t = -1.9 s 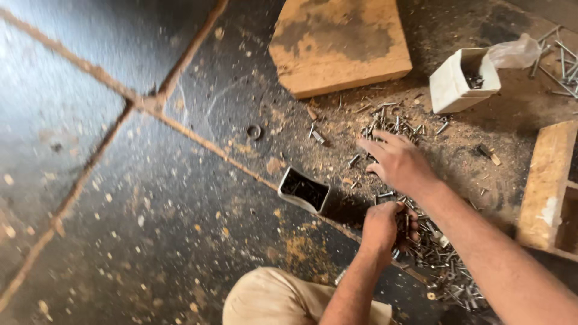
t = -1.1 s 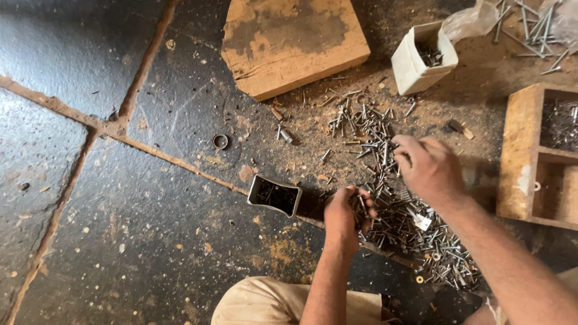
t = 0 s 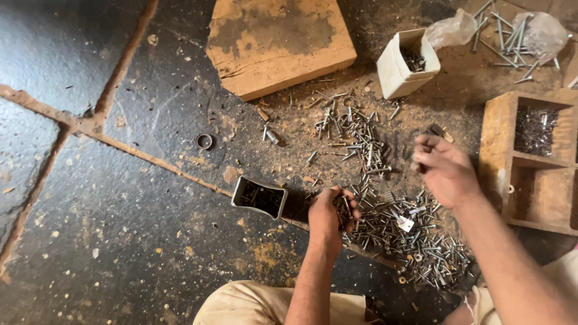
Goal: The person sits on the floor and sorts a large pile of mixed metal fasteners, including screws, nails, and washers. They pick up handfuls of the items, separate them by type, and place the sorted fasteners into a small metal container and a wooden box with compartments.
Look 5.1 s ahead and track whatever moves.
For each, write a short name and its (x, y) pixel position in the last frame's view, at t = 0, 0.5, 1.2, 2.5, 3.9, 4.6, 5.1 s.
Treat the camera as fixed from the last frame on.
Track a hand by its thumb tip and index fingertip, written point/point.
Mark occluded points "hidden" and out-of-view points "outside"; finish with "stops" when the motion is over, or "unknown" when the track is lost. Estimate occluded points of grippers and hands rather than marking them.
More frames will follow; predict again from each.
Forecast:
small bunch of screws: (422, 162) (385, 167) (406, 160) (389, 151) (394, 143) (415, 150) (405, 150)
right hand: (418, 153)/(416, 138) (380, 177)/(380, 162) (392, 159)/(412, 138) (375, 154)/(387, 138) (380, 148)/(386, 134) (401, 152)/(405, 144) (394, 151)/(397, 140)

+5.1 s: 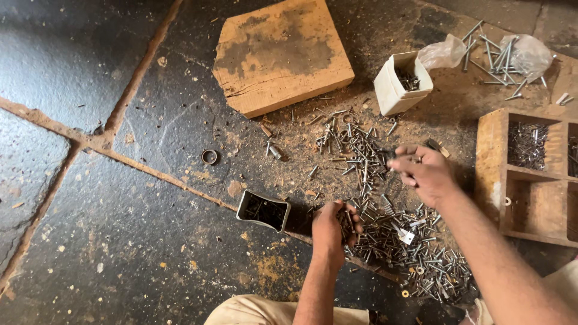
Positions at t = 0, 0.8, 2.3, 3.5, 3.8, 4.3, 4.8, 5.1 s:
small bunch of screws: (405, 162) (412, 146) (386, 169) (357, 177) (424, 192) (382, 175) (414, 179) (392, 199)
right hand: (394, 163)/(397, 153) (399, 153)/(403, 145) (378, 171)/(379, 162) (356, 184)/(356, 173) (421, 175)/(411, 173) (369, 183)/(376, 171) (404, 186)/(406, 172) (384, 203)/(385, 190)

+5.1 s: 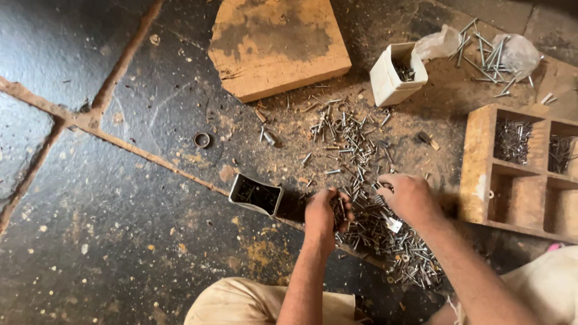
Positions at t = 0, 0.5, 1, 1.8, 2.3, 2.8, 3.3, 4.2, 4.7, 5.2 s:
handful of dark screws and nails: (339, 209) (342, 221) (346, 206) (352, 217) (349, 213) (347, 210) stops
small bunch of screws: (384, 187) (342, 190) hidden hidden hidden hidden hidden hidden hidden hidden
few metal screws: hidden hidden hidden hidden hidden hidden (320, 130) (355, 121) (345, 130) (335, 128)
left hand: (330, 189)/(343, 197) (325, 185)/(343, 196) (334, 183)/(347, 191) (346, 196)/(356, 204) (339, 190)/(348, 195) stops
right hand: (377, 190)/(378, 177) (330, 201)/(332, 187) (255, 199)/(253, 200) (283, 152)/(281, 143) (275, 162)/(266, 150) (253, 197)/(251, 184) (328, 122)/(317, 122) (346, 109)/(343, 100) (342, 144)/(349, 126) (331, 139)/(336, 127)

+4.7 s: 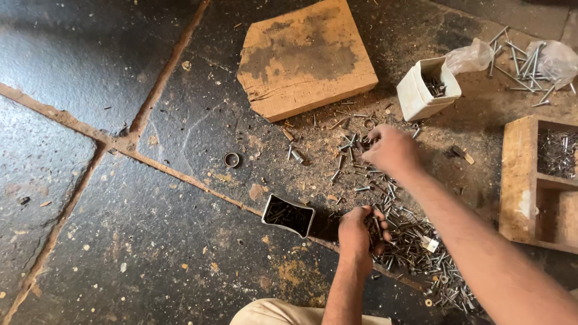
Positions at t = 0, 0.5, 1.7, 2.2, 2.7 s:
few metal screws: (370, 143) (361, 141) (359, 161) (293, 211) hidden
right hand: (368, 156)/(374, 139) (356, 152)/(362, 140) (359, 170)/(361, 157) (300, 210)/(297, 205) (289, 206)/(282, 202)

